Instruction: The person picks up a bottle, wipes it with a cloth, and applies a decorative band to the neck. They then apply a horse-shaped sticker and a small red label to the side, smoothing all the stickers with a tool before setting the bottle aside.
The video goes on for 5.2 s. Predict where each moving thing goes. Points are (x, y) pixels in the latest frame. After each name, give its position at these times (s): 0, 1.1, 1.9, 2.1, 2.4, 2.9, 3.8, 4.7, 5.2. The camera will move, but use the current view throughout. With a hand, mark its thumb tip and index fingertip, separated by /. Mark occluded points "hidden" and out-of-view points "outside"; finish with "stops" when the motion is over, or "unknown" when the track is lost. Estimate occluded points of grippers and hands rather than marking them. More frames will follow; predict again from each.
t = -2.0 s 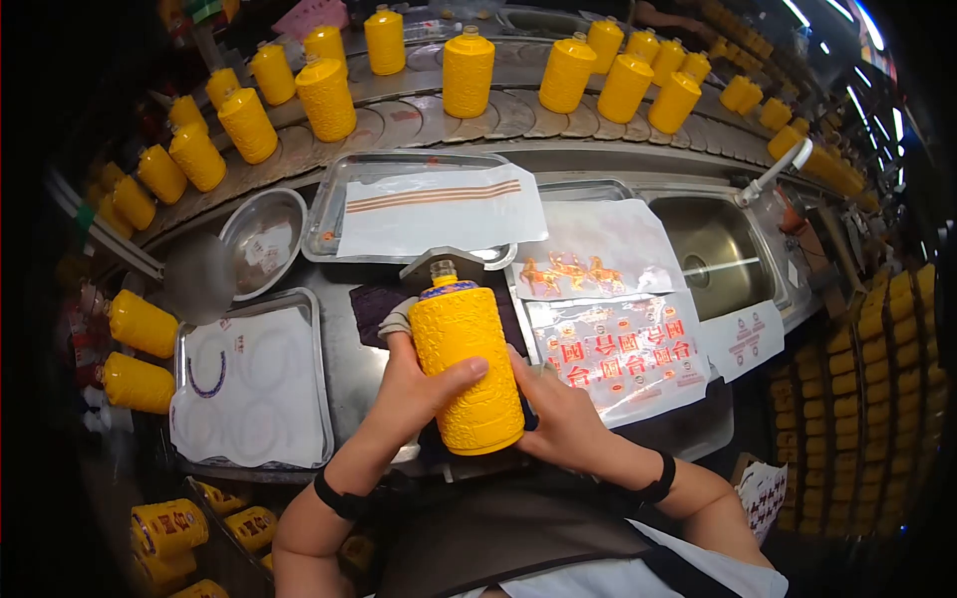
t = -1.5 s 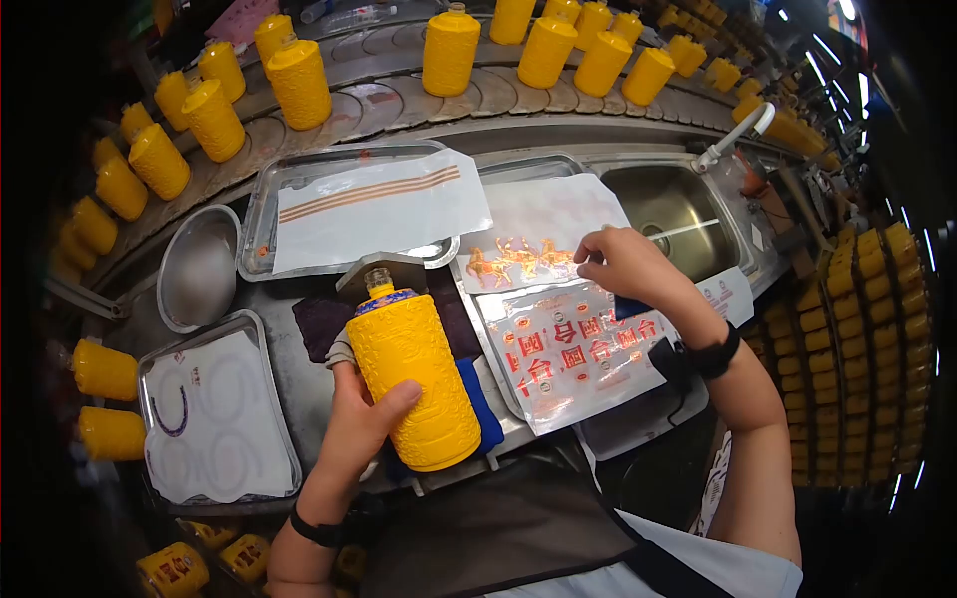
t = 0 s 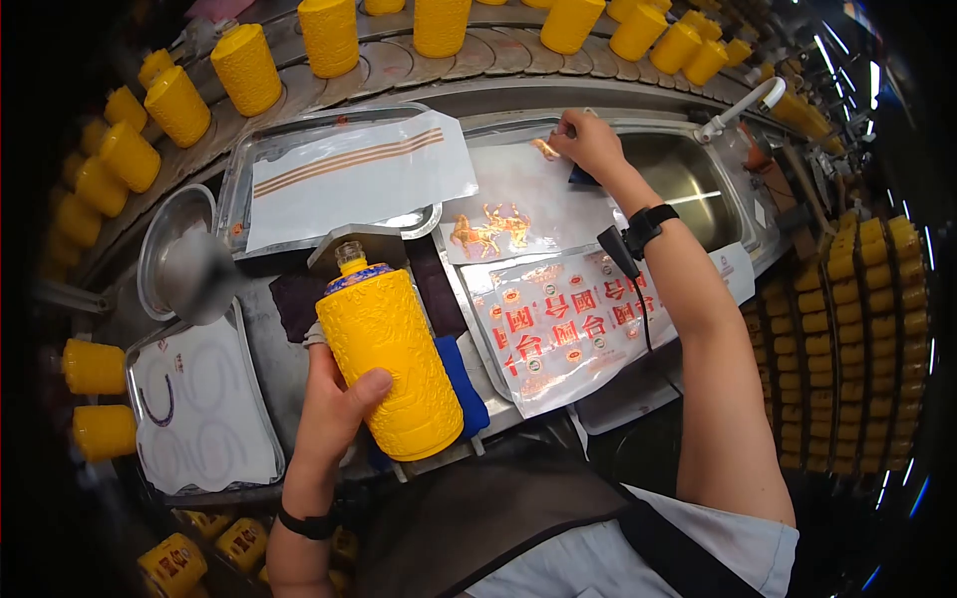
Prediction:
horse-shaped sticker: (546, 148) (380, 349) (382, 353) (379, 355) (378, 356) (379, 357) (378, 356) (383, 355) (386, 357)
dark blue scraper: (583, 175) hidden hidden hidden hidden hidden hidden (455, 387) (481, 398)
left hand: (384, 371)/(355, 319) (357, 343)/(319, 294) (358, 358)/(320, 302) (347, 356)/(320, 303) (351, 364)/(320, 304) (353, 364)/(317, 304) (346, 361)/(320, 304) (352, 360)/(326, 306) (361, 359)/(328, 306)
right hand: (554, 140)/(564, 136) (401, 360)/(421, 367) (407, 353)/(436, 339) (407, 348)/(431, 338) (406, 347)/(431, 336) (406, 349)/(436, 337) (405, 346)/(433, 334) (412, 337)/(433, 336) (421, 328)/(431, 331)

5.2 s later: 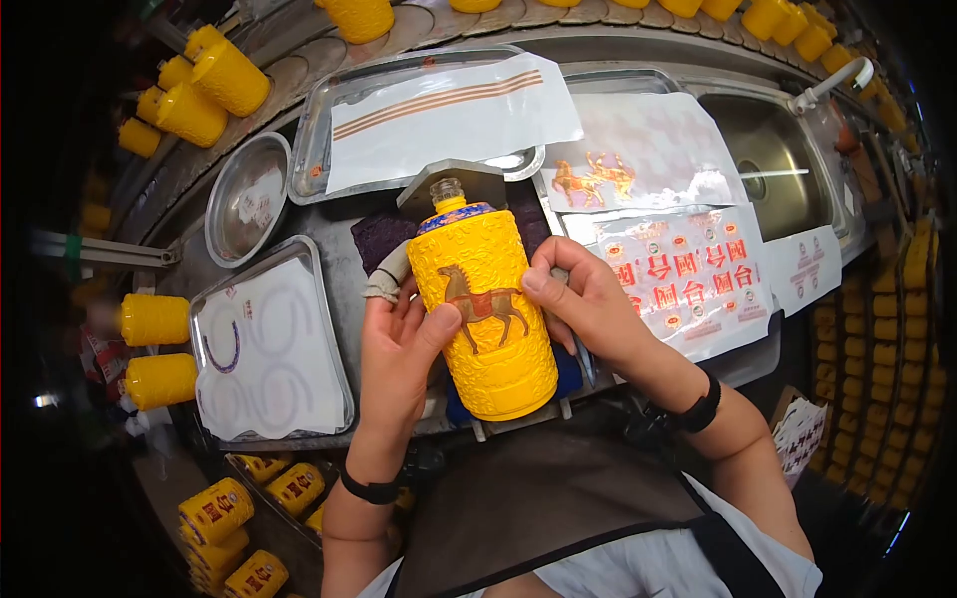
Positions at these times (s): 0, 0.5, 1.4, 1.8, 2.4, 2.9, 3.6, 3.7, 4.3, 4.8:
horse-shaped sticker: (483, 306) (487, 303) (499, 306) (500, 294) (502, 299) (502, 299) (498, 300) (487, 300) (491, 303) (494, 301)
dark blue scraper: (583, 359) (586, 346) (442, 274) (444, 321) hidden hidden (560, 293) (532, 313) (581, 298) (536, 346)
left hand: (455, 307)/(419, 249) (455, 310)/(419, 249) (462, 325)/(411, 251) (444, 329)/(411, 255) (445, 270)/(420, 226) (450, 273)/(422, 227) (463, 329)/(415, 255) stops
right hand: (525, 277)/(534, 281) (538, 262)/(549, 274) (449, 276)/(430, 245) (489, 350)/(468, 339) (501, 300)/(535, 289) (506, 300)/(539, 285) (560, 261)/(560, 248) (522, 304)/(531, 271) (565, 290)/(576, 266) (567, 367)/(548, 367)

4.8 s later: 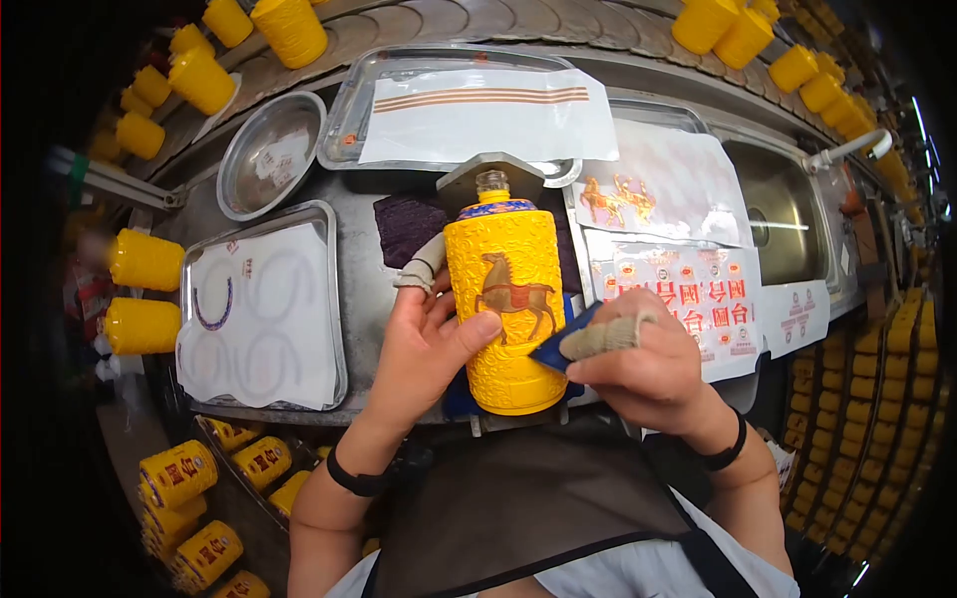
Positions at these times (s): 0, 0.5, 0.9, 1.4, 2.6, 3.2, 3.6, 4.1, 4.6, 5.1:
dark blue scraper: (565, 342) (509, 365) (481, 330) (530, 274) (606, 294) (630, 308) (619, 321) (628, 318) (622, 352) (603, 356)
small red character label: (232, 247) (232, 247) (232, 247) (232, 247) (232, 247) (232, 247) hidden hidden hidden (538, 386)
left hand: (497, 317)/(455, 239) (454, 302)/(449, 251) (448, 301)/(453, 253) (457, 301)/(451, 250) (508, 329)/(447, 239) (322, 341)/(305, 292) (220, 265)/(207, 256) (221, 245)/(216, 230) (306, 311)/(299, 273) (496, 411)/(485, 370)
right hand: (588, 368)/(578, 362) (547, 388)/(510, 374) (506, 394)/(472, 375) (521, 252)/(534, 225) (590, 284)/(605, 269) (637, 280)/(642, 266) (627, 293)/(637, 280) (637, 291)/(647, 280) (619, 314)/(610, 305) (552, 407)/(562, 400)

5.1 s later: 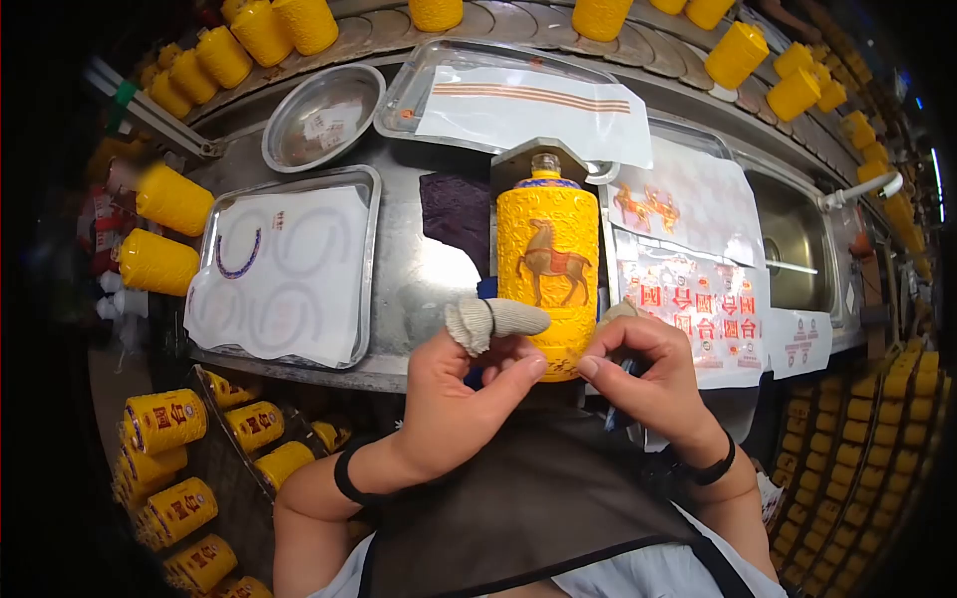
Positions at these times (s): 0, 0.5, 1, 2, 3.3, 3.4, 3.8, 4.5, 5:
small red character label: (559, 365) (553, 329) stops
left hand: (531, 367)/(526, 323) (533, 327)/(498, 245) (534, 327)/(496, 256) (545, 328)/(498, 254) (521, 323)/(492, 253) (528, 327)/(496, 254) (535, 331)/(495, 254) stops
right hand: (584, 369)/(592, 364) (578, 331)/(591, 322) (584, 330)/(603, 316) (567, 331)/(602, 316) (583, 317)/(598, 313) (577, 320)/(599, 313) (566, 328)/(597, 313) (566, 327)/(600, 314) (631, 285)/(626, 294)

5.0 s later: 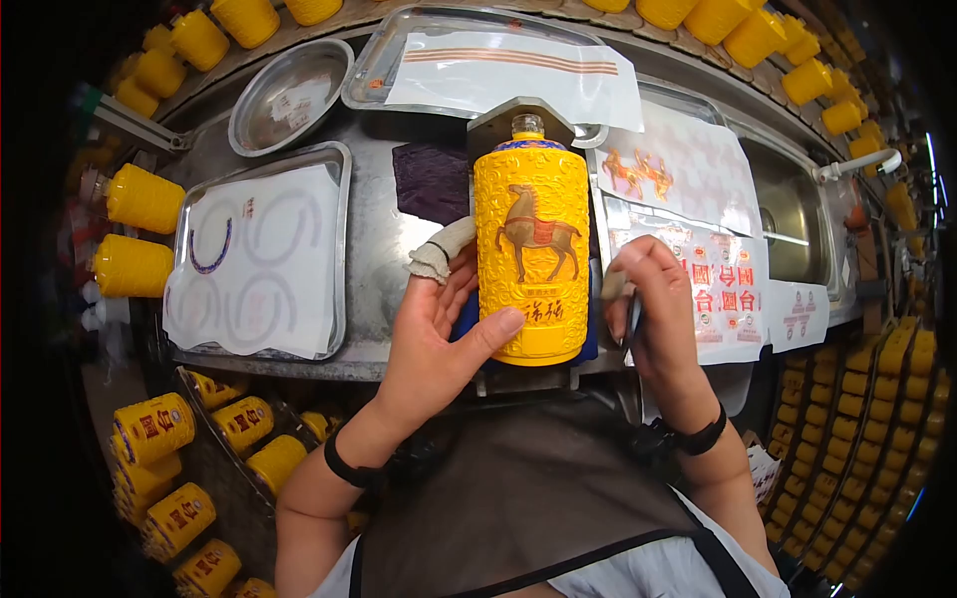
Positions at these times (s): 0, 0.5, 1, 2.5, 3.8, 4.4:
horse-shaped sticker: (538, 233) (542, 232) (540, 234) (536, 232) (498, 244) (498, 244)
dark blue scraper: (631, 321) (599, 322) (613, 328) (528, 369) (707, 303) (743, 211)
small red character label: (541, 309) (541, 307) (545, 308) (540, 310) (492, 309) (492, 309)
left hand: (518, 316)/(474, 228) (522, 315)/(476, 226) (525, 324)/(479, 237) (478, 357)/(467, 301) (424, 182)/(397, 108) (406, 76)/(409, 61)
right hand: (627, 257)/(622, 266) (589, 312)/(610, 283) (610, 314)/(630, 289) (552, 396)/(530, 381) (697, 222)/(687, 240) (707, 109)/(688, 110)

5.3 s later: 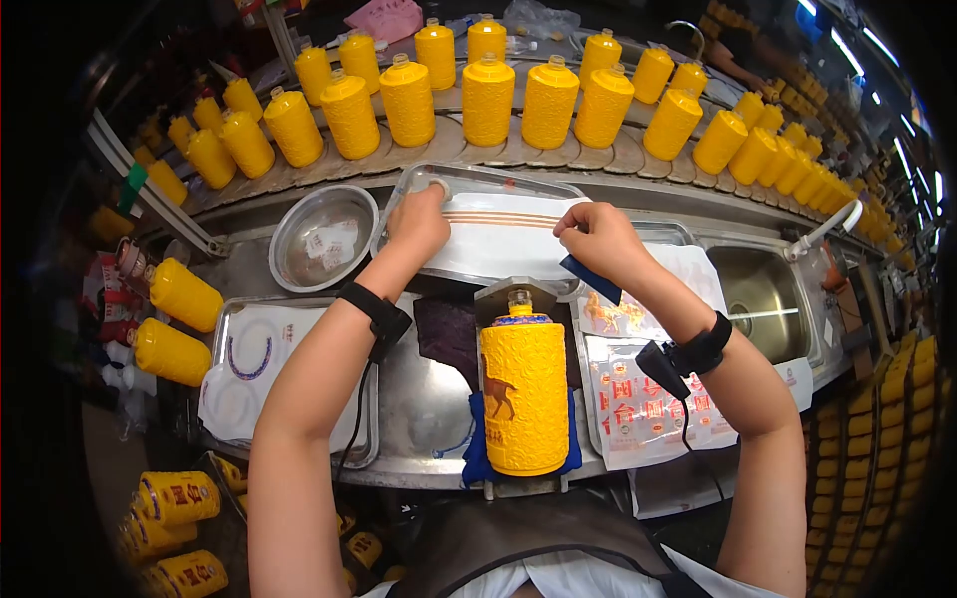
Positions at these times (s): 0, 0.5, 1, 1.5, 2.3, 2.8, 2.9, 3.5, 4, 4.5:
dark blue scraper: (592, 278) (593, 296) (709, 464) (675, 478) (635, 491) (633, 490) (632, 490) (633, 490) (627, 487) (622, 486)
thin brown decorative strip: (502, 214) (532, 240) (620, 411) (548, 467) (558, 461) stops
left hand: (436, 216)/(437, 201) (539, 237)/(551, 204) (590, 418)/(608, 367) (506, 479)/(493, 434) (517, 470)/(479, 411) (501, 468)/(471, 421) (485, 471)/(462, 431) (510, 491)/(512, 476) stops
right hand: (567, 234)/(564, 236) (551, 258)/(536, 240) (662, 419)/(663, 424) (591, 463)/(597, 466) (602, 456)/(607, 460) (600, 453)/(607, 457) (600, 453)/(606, 457) (600, 453)/(607, 457) (597, 449)/(602, 453) (594, 449)/(599, 451)

